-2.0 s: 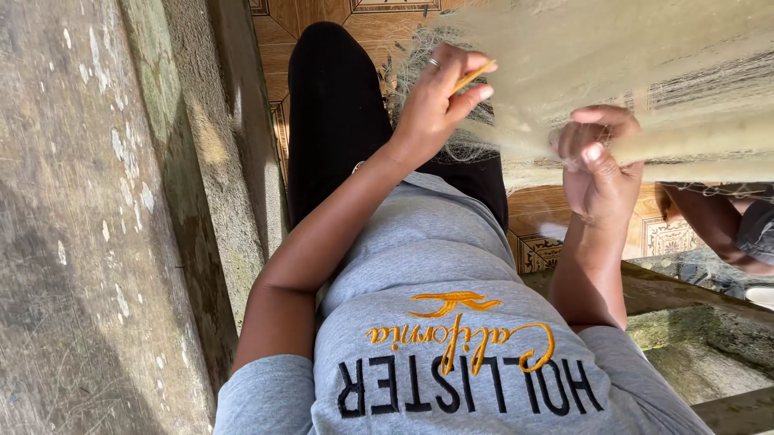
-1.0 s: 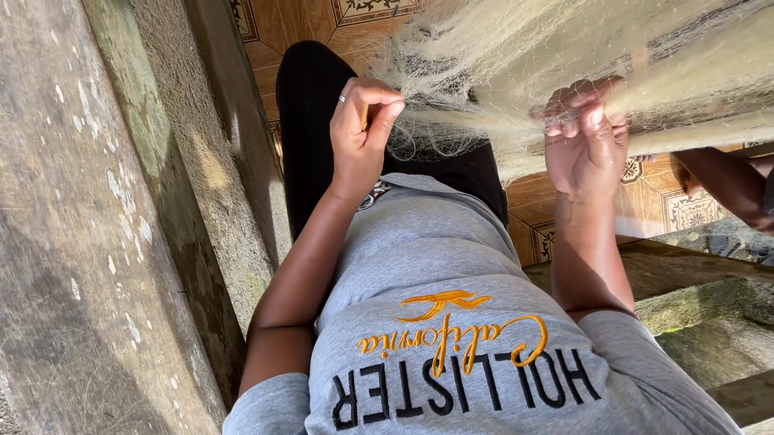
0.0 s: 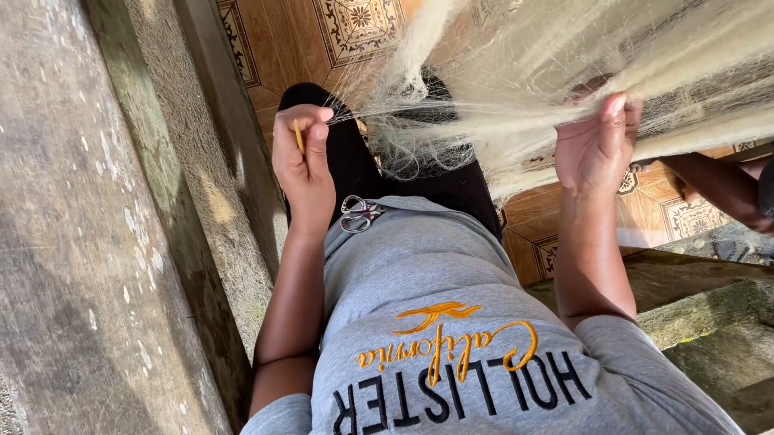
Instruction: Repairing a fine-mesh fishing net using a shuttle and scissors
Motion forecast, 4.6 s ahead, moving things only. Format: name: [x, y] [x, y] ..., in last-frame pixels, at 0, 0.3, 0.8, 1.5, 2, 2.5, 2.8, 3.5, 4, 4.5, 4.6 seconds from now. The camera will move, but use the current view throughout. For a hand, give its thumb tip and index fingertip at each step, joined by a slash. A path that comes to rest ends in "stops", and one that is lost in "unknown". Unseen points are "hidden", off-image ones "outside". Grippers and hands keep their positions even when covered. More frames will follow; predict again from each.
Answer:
orange netting shuttle: [301, 143] [318, 153] [287, 191] [227, 196] [232, 195] [223, 197] [311, 194] [469, 209] [422, 64] [417, 76] [406, 84]
pale fine-mesh fishing net: [562, 79] [568, 70] [571, 70] [533, 84] [525, 99] [514, 106] [526, 96] [512, 81] [541, 78] [550, 83] [546, 84]
left hand: [315, 124]/[322, 125] [334, 138]/[344, 146] [308, 166]/[305, 176] [247, 158]/[254, 164] [245, 160]/[257, 164] [225, 160]/[239, 160] [353, 182]/[358, 155] [489, 196]/[505, 180] [435, 56]/[443, 27] [436, 75]/[443, 68] [427, 74]/[434, 70]
right hand: [616, 108]/[632, 96] [623, 82]/[636, 78] [598, 81]/[605, 81] [579, 99]/[600, 95] [560, 118]/[571, 117] [538, 127]/[551, 131] [547, 122]/[562, 111] [571, 148]/[586, 113] [569, 181]/[581, 157] [605, 190]/[601, 153] [617, 187]/[610, 149]

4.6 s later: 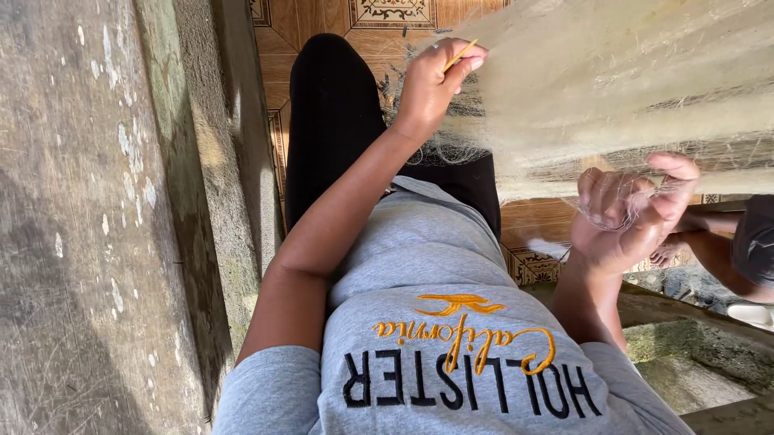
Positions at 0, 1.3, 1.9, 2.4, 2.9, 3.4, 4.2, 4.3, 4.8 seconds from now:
orange netting shuttle: [451, 63] [389, 63] [395, 66] [357, 62] [420, 137] [471, 186] [431, 82] [391, 65] [336, 46]
pale fine-mesh fishing net: [605, 97] [569, 90] [560, 81] [557, 81] [555, 82] [558, 87] [575, 104] [574, 102] [559, 97]
left hand: [475, 58]/[484, 55] [406, 51]/[404, 50] [407, 59]/[405, 59] [371, 49]/[377, 45] [435, 116]/[445, 97] [471, 165]/[506, 153] [442, 79]/[441, 77] [398, 60]/[400, 52] [350, 36]/[355, 32]
right hand: [659, 214]/[656, 176] [460, 99]/[458, 113] [420, 43]/[432, 28] [460, 10]/outside [458, 92]/[456, 87] [542, 132]/[551, 126] [565, 191]/[579, 152] [565, 176]/[587, 154] [588, 162]/[614, 132]

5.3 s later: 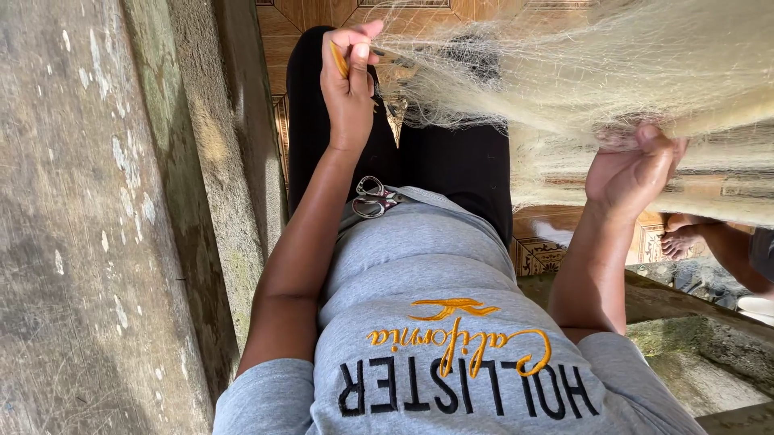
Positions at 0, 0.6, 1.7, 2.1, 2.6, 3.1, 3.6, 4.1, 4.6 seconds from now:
orange netting shuttle: [343, 70] [374, 117] [394, 103] [374, 83] [455, 187] [453, 188] [454, 145] [512, 92] [489, 103]
pale fine-mesh fishing net: [593, 91] [595, 87] [601, 100] [594, 104] [595, 101] [600, 103] [604, 107] [609, 108] [616, 111]
left hand: [362, 44]/[366, 49] [382, 103]/[390, 102] [426, 94]/[428, 98] [395, 63]/[400, 69] [457, 166]/[493, 172] [460, 179]/[489, 179] [456, 151]/[488, 126] [553, 105]/[547, 84] [537, 112]/[525, 112]
right hand: [645, 134]/[664, 145] [655, 139]/[664, 150] [638, 148]/[641, 169] [631, 132]/[646, 152] [667, 144]/[668, 140] [606, 153]/[617, 173] [629, 154]/[621, 121] [617, 169]/[602, 141] [610, 167]/[606, 135]

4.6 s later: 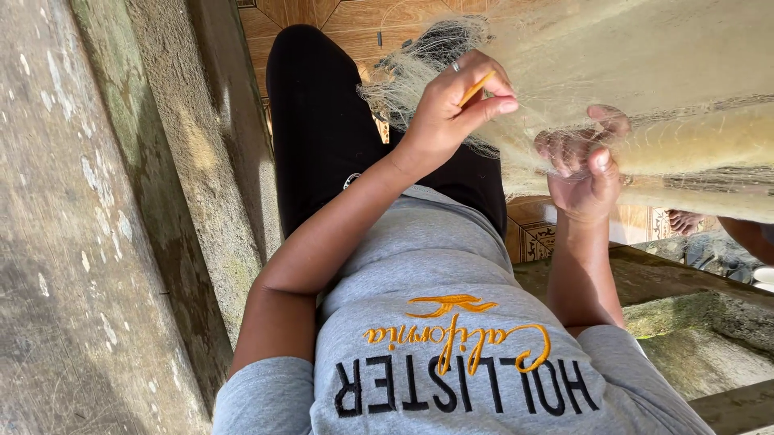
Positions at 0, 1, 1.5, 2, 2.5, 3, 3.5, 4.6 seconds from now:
orange netting shuttle: [467, 95] [462, 102] [377, 107] [349, 118] [295, 89] [293, 80] [290, 77] [308, 79]
pale fine-mesh fishing net: [599, 94] [597, 94] [606, 87] [596, 79] [582, 77] [582, 74] [580, 68] [587, 71]
left hand: [516, 102]/[504, 102] [511, 103]/[502, 109] [413, 83]/[419, 88] [358, 76]/[363, 87] [277, 42]/[289, 46] [273, 31]/[282, 35] [275, 24]/[285, 34] [312, 37]/[303, 40]
right hand: [598, 153]/[593, 119] [576, 162]/[567, 127] [584, 161]/[574, 120] [599, 157]/[577, 179] [615, 109]/[613, 94] [595, 85]/[590, 73] [581, 60]/[587, 35] [576, 48]/[601, 17]

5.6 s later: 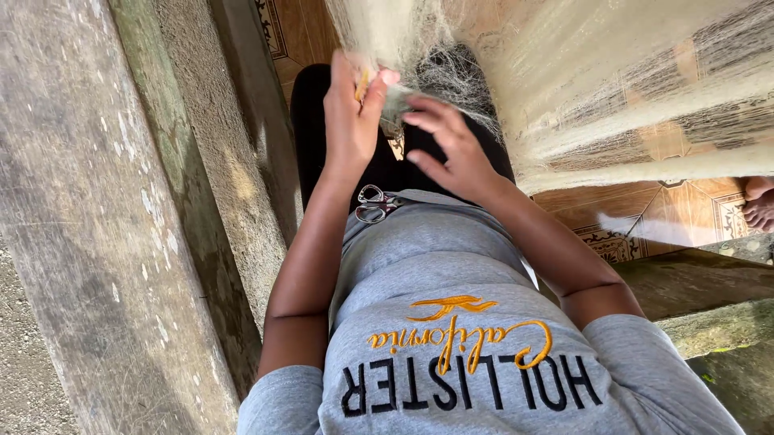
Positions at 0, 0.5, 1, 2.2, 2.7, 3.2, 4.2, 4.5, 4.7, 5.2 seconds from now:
orange netting shuttle: [362, 87] [336, 100] [311, 144] [287, 140] [285, 137] [295, 133] [374, 42] [358, 28] [344, 67] [254, 108]
pale fine-mesh fishing net: [562, 75] [556, 74] [523, 76] [516, 65] [518, 58] [522, 57] [561, 22] outside [553, 7] [507, 48]
left hand: [379, 76]/[366, 75] [346, 60]/[362, 71] [331, 123]/[340, 114] [299, 109]/[299, 113] [292, 100]/[289, 107] [308, 102]/[303, 107] [401, 21]/[422, 6] [379, 4]/outside [372, 48]/[380, 43] [258, 63]/[261, 70]
right hand: [410, 154]/[404, 118] [492, 78]/[488, 54] [401, 122]/[392, 92] [511, 105]/[519, 106] [502, 123]/[510, 127] [530, 97]/[534, 103] [495, 83]/[509, 80] [525, 32]/[536, 36] [503, 56]/[513, 62] [530, 51]/[537, 52]

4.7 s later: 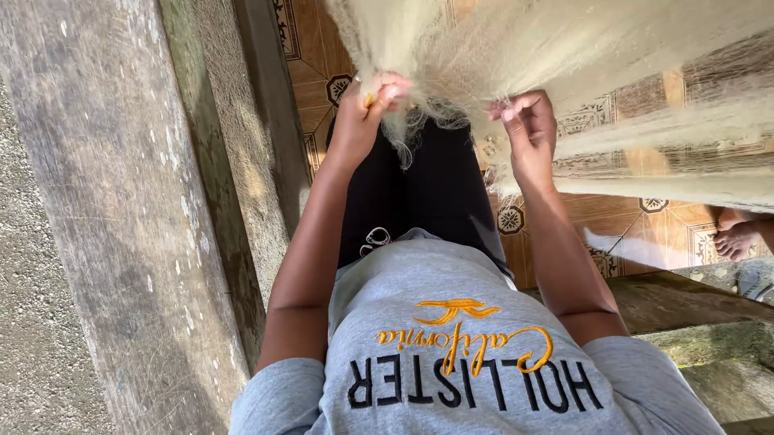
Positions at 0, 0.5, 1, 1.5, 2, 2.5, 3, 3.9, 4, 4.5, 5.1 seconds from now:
orange netting shuttle: [368, 103] [286, 132] [255, 152] [256, 158] [281, 170] [316, 181] [298, 181] [280, 161] [270, 163] stops
pale fine-mesh fishing net: [550, 75] [510, 103] [494, 112] [484, 118] [479, 114] [482, 118] [486, 118] [481, 115] [484, 120] [488, 124] [484, 119]
left hand: [394, 90]/[401, 83] [294, 95]/[295, 100] [253, 116]/[263, 124] [254, 123]/[259, 131] [288, 137]/[295, 139] [357, 185]/[349, 170] [310, 158]/[306, 166] [286, 129]/[281, 152] [270, 129]/[268, 144] [273, 128]/[260, 151] [292, 132]/[269, 155]
right hand: [506, 110]/[514, 114] [529, 103]/[535, 106] [509, 132]/[516, 137] [445, 221]/[445, 221] [353, 239]/[331, 207] [346, 226]/[330, 191] [416, 143]/[429, 100] [510, 104]/[517, 105] [501, 123]/[506, 125] [535, 122]/[541, 106] [566, 95]/[563, 104]

